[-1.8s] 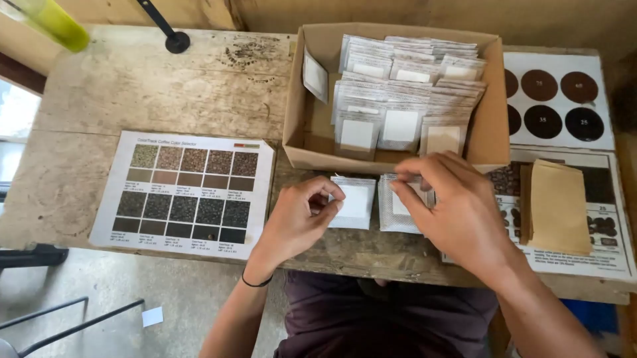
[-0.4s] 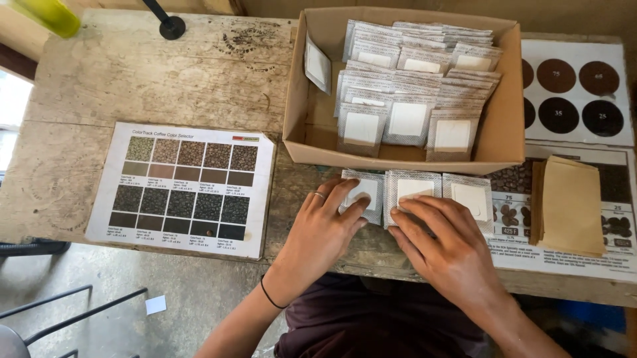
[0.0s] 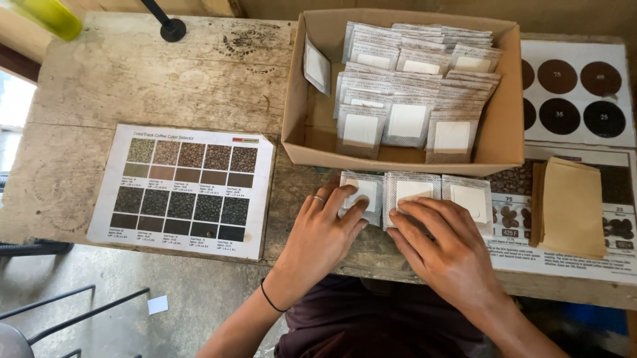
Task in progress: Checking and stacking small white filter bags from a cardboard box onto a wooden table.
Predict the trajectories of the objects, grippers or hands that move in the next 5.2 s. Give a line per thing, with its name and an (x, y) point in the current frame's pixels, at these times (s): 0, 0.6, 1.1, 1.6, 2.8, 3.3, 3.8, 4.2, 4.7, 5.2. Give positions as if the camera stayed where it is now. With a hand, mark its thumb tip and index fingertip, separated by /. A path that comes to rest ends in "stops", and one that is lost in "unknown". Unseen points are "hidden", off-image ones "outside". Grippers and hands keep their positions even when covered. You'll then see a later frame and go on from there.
small white filter bag: (317, 67) (317, 67) (317, 67) (317, 51) (485, 3) (470, 53) (467, 61) (439, 43) (458, 52) (458, 37)
left hand: (362, 220)/(362, 201) (390, 189)/(392, 181) (338, 127)/(323, 92) (324, 102)/(320, 74) (468, 4)/outside (500, 1)/outside (493, 6)/(438, 43) (449, 7)/(437, 12) outside/(456, 18) (449, 17)/(450, 31)
right hand: (392, 232)/(392, 213) (413, 199)/(419, 192) (390, 90)/(383, 77) (384, 73)/(375, 71) (519, 13)/outside (496, 33)/(489, 22) (494, 17)/(488, 37) (485, 46)/(468, 21) (483, 48)/(477, 48) (495, 27)/(481, 26)

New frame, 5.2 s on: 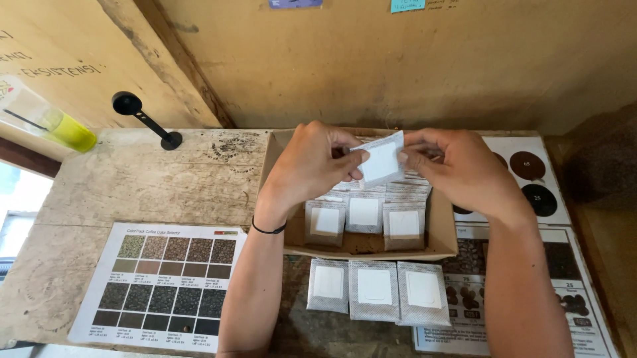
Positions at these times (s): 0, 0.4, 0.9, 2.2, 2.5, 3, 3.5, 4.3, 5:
small white filter bag: (379, 161) (384, 160) (378, 179) (376, 189) (369, 188) (371, 183) (374, 187) (384, 183) (385, 176)
left hand: (364, 154)/(368, 161) (368, 158)/(372, 151) (376, 164)/(381, 165) (376, 171)/(381, 180) (373, 168)/(376, 175) (373, 162)/(372, 172) (377, 167)/(378, 170) (372, 153)/(367, 171) (374, 193)/(374, 188)
right hand: (400, 158)/(396, 152) (398, 162)/(402, 136) (388, 168)/(390, 168) (388, 171)/(385, 174) (395, 174)/(393, 176) (404, 175)/(401, 182) (389, 171)/(388, 174) (393, 170)/(401, 184) (397, 165)/(405, 180)

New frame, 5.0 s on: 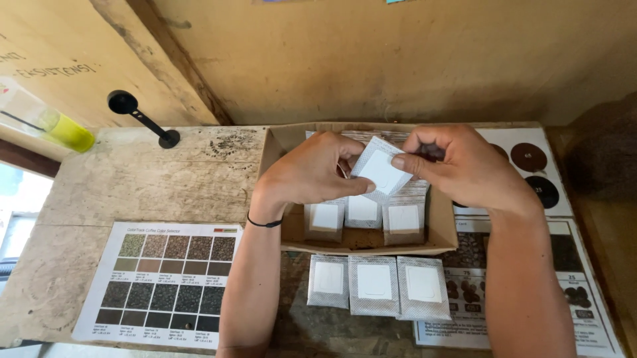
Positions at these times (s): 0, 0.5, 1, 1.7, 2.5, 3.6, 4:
small white filter bag: (382, 170) (388, 140) (381, 143) (377, 146) (378, 149) (391, 135) (388, 137)
left hand: (371, 187)/(371, 183) (375, 145)/(368, 146) (368, 125)/(366, 146) (381, 130)/(382, 124) (381, 131)/(381, 128) (378, 171)/(369, 144) (377, 172)/(366, 152)
right hand: (394, 159)/(402, 174) (394, 167)/(387, 145) (370, 170)/(375, 173) (365, 176)/(370, 178) (369, 179)/(370, 181) (375, 169)/(380, 168) (372, 172)/(377, 170)

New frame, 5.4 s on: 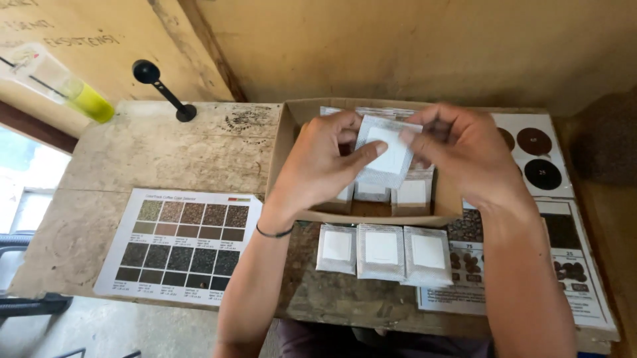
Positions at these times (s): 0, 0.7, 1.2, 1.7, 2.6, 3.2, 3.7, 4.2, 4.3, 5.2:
small white filter bag: (385, 151) (335, 253) (335, 247) stops
small white filter bag: (338, 197) (338, 197) (338, 197) (338, 197) (338, 197) (338, 197) (338, 197) (338, 197) (337, 188) (392, 123)
left hand: (386, 145)/(354, 154) (321, 259)/(312, 249) (324, 249)/(314, 243) (326, 254)/(320, 243) (341, 274)/(343, 256) (339, 272)/(343, 261) (353, 258)/(343, 264) (328, 191)/(318, 159) (329, 191)/(316, 157) (370, 124)/(365, 124)
right hand: (401, 138)/(401, 131) (348, 247)/(363, 234) (365, 244)/(368, 238) (357, 254)/(354, 246) (353, 265)/(351, 254) (362, 267)/(359, 256) (380, 246)/(384, 245) (393, 175)/(386, 171) (385, 169)/(379, 168) (403, 146)/(397, 133)

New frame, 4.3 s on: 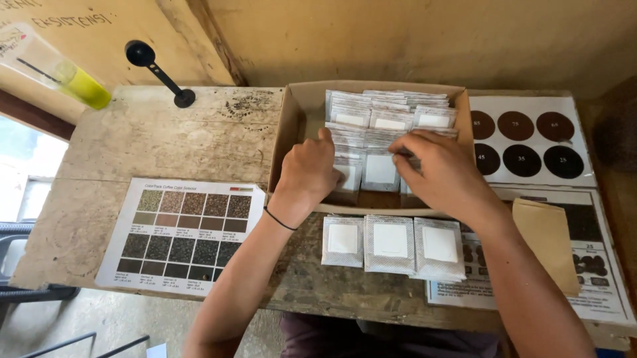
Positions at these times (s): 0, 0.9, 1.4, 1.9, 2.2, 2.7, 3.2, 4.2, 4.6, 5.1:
small white filter bag: (343, 177) (407, 107) (415, 126) (406, 144) (402, 149) (404, 144) (405, 146) (406, 145) (405, 147) (404, 142)
left hand: (336, 181)/(321, 144) (383, 108)/(377, 108) (394, 139)/(383, 144) (388, 150)/(377, 148) (418, 119)/(412, 123) (415, 115)/(417, 124) (408, 114)/(405, 131) (395, 119)/(397, 136) (396, 119)/(397, 133) (397, 142)/(396, 131)
right hand: (397, 157)/(391, 157) (419, 133)/(411, 118) (432, 123)/(431, 122) (422, 139)/(420, 132) (414, 138)/(417, 120) (414, 127)/(415, 111) (414, 120)/(418, 122) (414, 125)/(421, 142) (414, 121)/(420, 140) (413, 125)/(419, 136)

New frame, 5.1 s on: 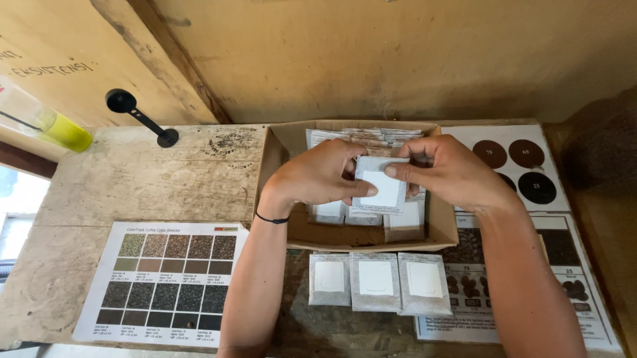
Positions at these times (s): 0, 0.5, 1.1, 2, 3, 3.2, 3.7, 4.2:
small white filter bag: (380, 185) (387, 178) (390, 196) (382, 181) (378, 155) (383, 160) (381, 175) (385, 179)
left hand: (372, 189)/(371, 175) (369, 190)/(372, 176) (366, 207)/(365, 205) (370, 167)/(363, 172) (383, 159)/(374, 154) (370, 156)/(357, 164) (367, 166)/(352, 175) (369, 164)/(367, 169)
right hand: (386, 172)/(394, 181) (381, 186)/(398, 180) (376, 166)/(379, 173) (383, 185)/(390, 179) (382, 174)/(383, 163) (399, 169)/(396, 163) (398, 156)/(393, 166) (396, 157)/(396, 170)

